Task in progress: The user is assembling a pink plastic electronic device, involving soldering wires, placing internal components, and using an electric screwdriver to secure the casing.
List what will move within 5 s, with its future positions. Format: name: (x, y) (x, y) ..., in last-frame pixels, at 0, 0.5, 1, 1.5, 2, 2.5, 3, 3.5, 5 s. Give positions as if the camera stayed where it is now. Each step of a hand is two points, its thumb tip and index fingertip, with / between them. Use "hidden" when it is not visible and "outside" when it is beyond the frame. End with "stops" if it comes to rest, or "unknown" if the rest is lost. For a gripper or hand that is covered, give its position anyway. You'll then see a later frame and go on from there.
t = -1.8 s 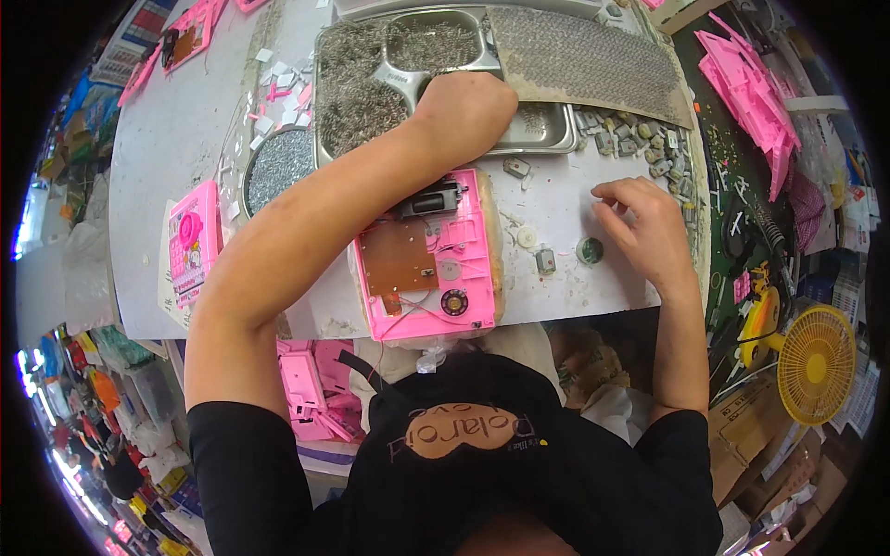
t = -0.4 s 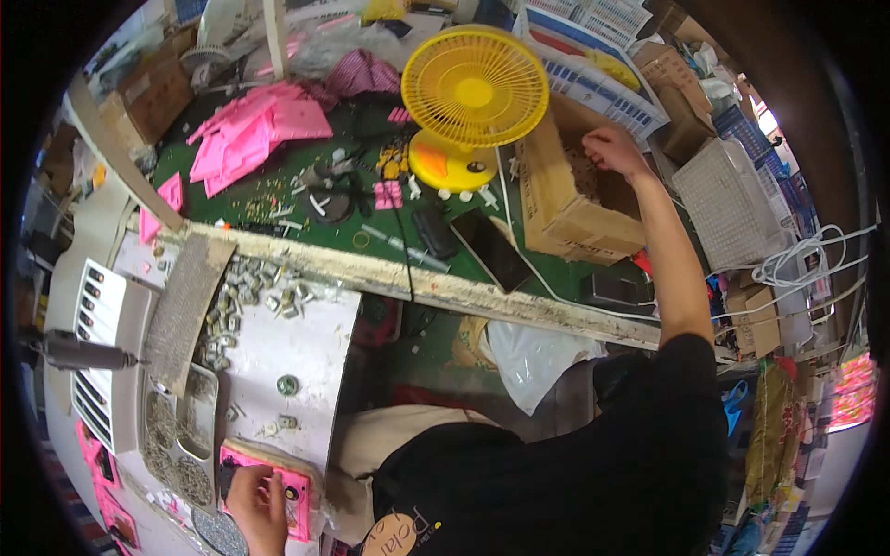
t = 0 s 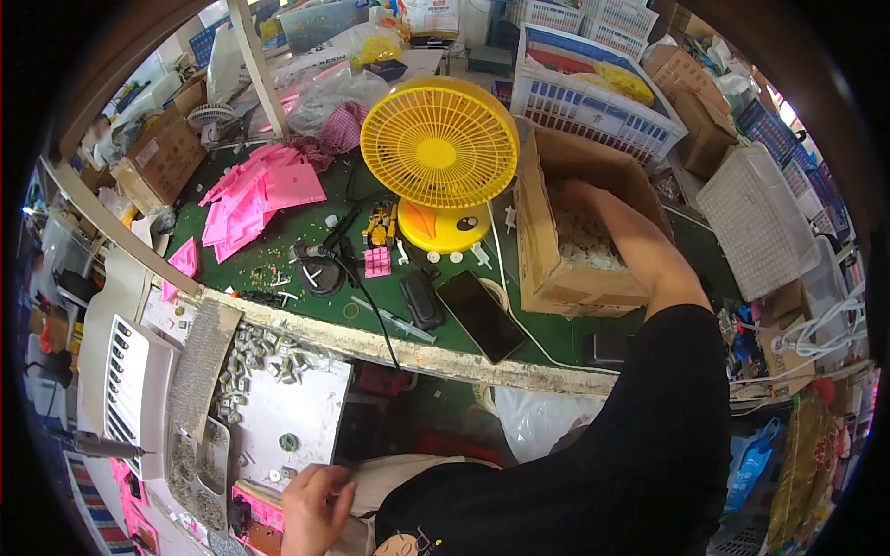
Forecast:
bunch of white plastic parts: hidden hidden hidden hidden (582, 223) (604, 172) (393, 120) (264, 390) (260, 405)
left hand: (348, 487)/(342, 479) (541, 425)/(560, 365) (549, 347)/(595, 301) (547, 341)/(591, 295) (551, 377)/(582, 325) (405, 480)/(360, 442) (372, 536)/(311, 510) outside/(273, 545) (227, 489)/(221, 481)
right hand: (545, 197)/(546, 193) (564, 257)/(556, 225) (571, 291)/(542, 239) (559, 281)/(553, 253) (566, 259)/(567, 213) (594, 180)/(605, 150) (383, 130)/(377, 114) (284, 393)/(243, 379) (296, 428)/(286, 417)

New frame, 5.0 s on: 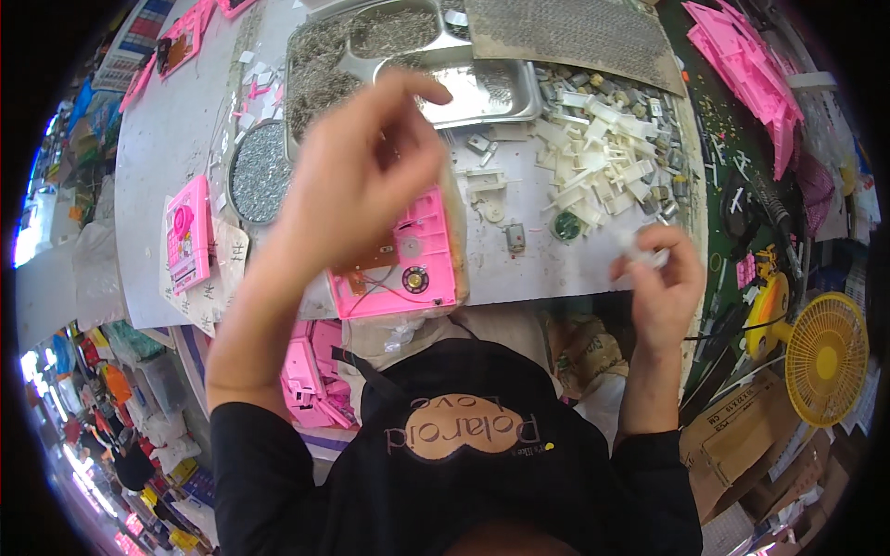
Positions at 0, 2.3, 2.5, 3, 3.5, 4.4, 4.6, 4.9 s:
white plastic latch piece: (642, 253) (462, 245) (426, 245) (419, 248) (414, 252) (423, 252) stops
small silver motor: hidden hidden hidden hidden hidden (672, 212) (550, 264) (563, 283)
left hand: (429, 145)/(436, 126) (405, 235)/(403, 228) (394, 229)/(394, 224) (403, 228)/(401, 223) (399, 237)/(397, 230) (391, 241)/(394, 223) (508, 291)/(508, 271) (522, 272)/(510, 263)
right hand: (624, 262)/(636, 243) (493, 255)/(480, 227) (464, 254)/(442, 233) (454, 254)/(435, 234) (447, 271)/(435, 251) (663, 227)/(681, 204) (544, 293)/(559, 241) (550, 310)/(564, 248)

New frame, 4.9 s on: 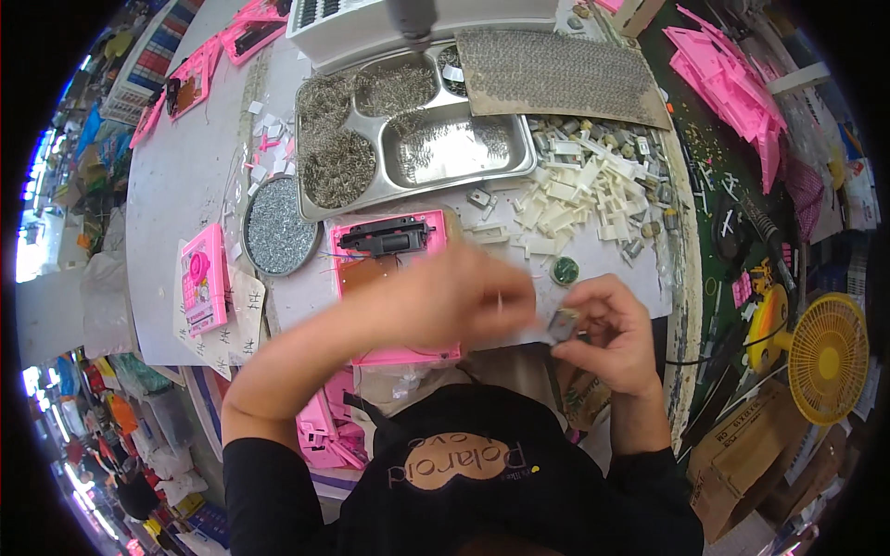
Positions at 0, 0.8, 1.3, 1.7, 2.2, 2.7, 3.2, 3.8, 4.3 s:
small silver motor: (562, 325) (595, 269) (583, 260) (472, 329) (474, 336) (454, 354) (490, 297) (445, 263) hidden
left hand: (524, 318)/(512, 311) (530, 127)/(524, 116) (450, 354)/(456, 342) (456, 354)/(444, 324) (447, 348)/(439, 338) (441, 356)/(433, 344) (446, 341)/(439, 287) (361, 288)/(354, 276) (383, 304)/(379, 296)
right hand: (551, 351)/(561, 293) (592, 288)/(599, 255) (576, 287)/(572, 248) (471, 354)/(463, 300) (468, 352)/(466, 303) (466, 365)/(450, 351) (490, 308)/(486, 287) (449, 274)/(450, 253) (402, 267)/(387, 259)

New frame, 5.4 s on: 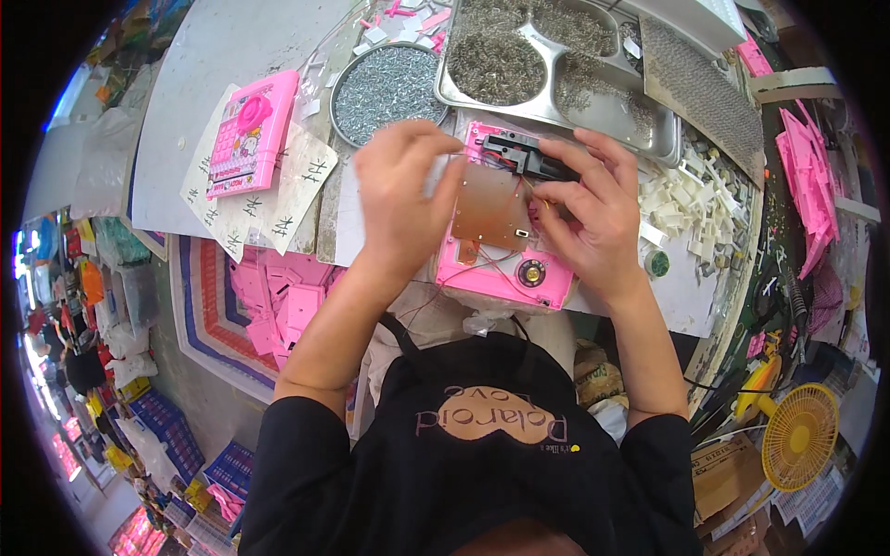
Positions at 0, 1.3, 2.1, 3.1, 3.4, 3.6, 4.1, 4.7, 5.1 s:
black soldering iron: (802, 307) (802, 307) (802, 307) (677, 269) (660, 257) (656, 252) (657, 258) (654, 255) (661, 260)
left hand: (456, 161)/(454, 146) (536, 213)/(543, 201) (552, 210)/(557, 201) stops
right hand: (544, 201)/(542, 191) (568, 220)/(572, 207) (783, 372)/(779, 358) (645, 322)/(665, 303) (623, 312)/(642, 293) (617, 310)/(637, 289) (617, 314)/(638, 294) (608, 309)/(631, 290) (618, 312)/(641, 294)

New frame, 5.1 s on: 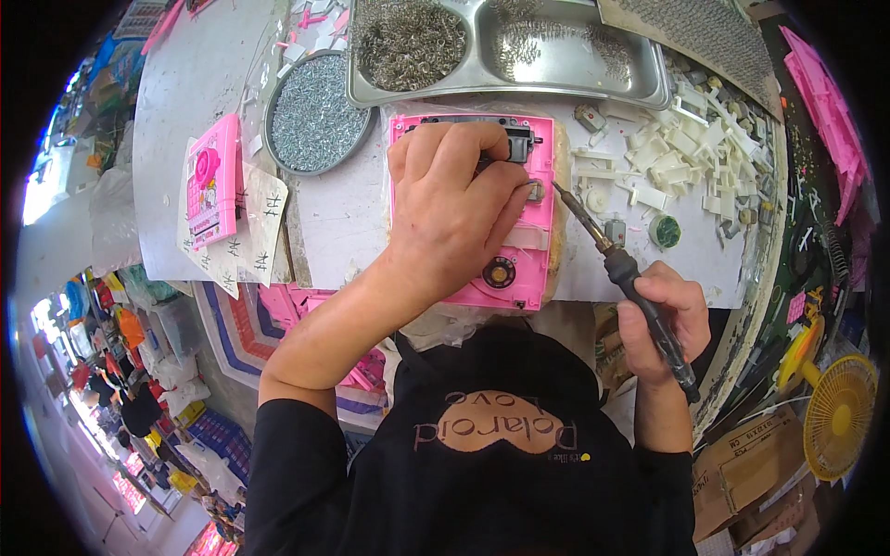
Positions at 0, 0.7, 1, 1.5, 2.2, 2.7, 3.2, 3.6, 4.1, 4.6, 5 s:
black soldering iron: (622, 268) (636, 279) (625, 282) (612, 285) (601, 291) (642, 295) (644, 292) (637, 278) (615, 249) (461, 71) (417, 89)
left hand: (515, 194)/(519, 177) (508, 206)/(517, 190) (507, 211)/(519, 196) (508, 217)/(518, 199) (505, 218)/(526, 199) (502, 216)/(526, 199) (506, 212)/(528, 194) (412, 200)/(424, 167) (466, 169)/(471, 149) (476, 160)/(475, 143) (469, 163)/(472, 147)
right hand: (614, 305)/(639, 281) (618, 310)/(646, 289) (610, 315)/(637, 293) (600, 316)/(626, 296) (593, 313)/(614, 302) (624, 319)/(654, 301) (625, 318)/(656, 299) (635, 303)/(666, 284) (624, 284)/(656, 257) (492, 156)/(497, 68) (477, 155)/(465, 95)

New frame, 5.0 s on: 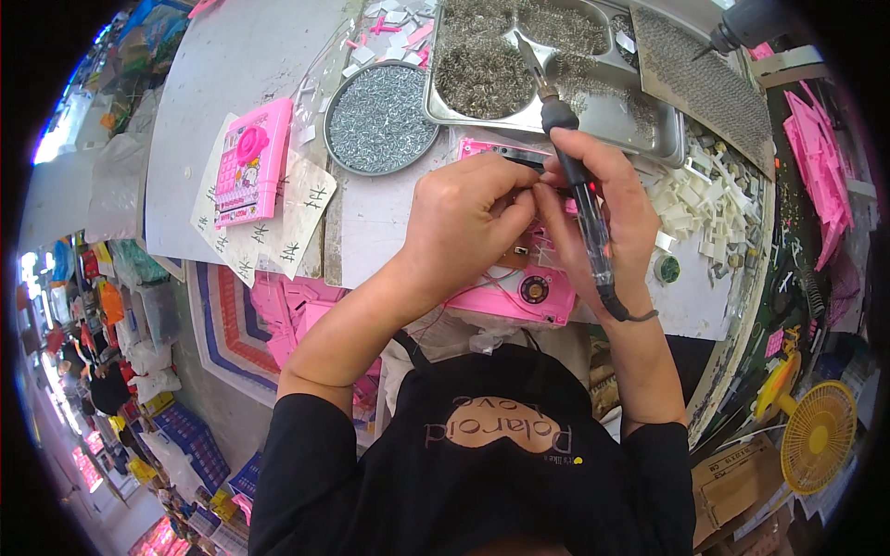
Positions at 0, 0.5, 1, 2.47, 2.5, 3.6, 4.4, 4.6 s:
black soldering iron: (563, 131) (582, 138) (573, 136) (658, 236) (658, 242) (604, 261) (598, 256) (600, 255)
left hand: (526, 191)/(529, 178) (528, 192)/(532, 192) (524, 208)/(527, 207) (522, 207)/(514, 200) (522, 208)/(514, 200) (518, 199)/(510, 194) stops
right hand: (539, 186)/(552, 136) (548, 201)/(572, 146) (547, 199)/(571, 139) (644, 266)/(677, 239) (649, 271)/(680, 244) (598, 281)/(613, 262) (599, 279)/(607, 255) (599, 279)/(609, 254)

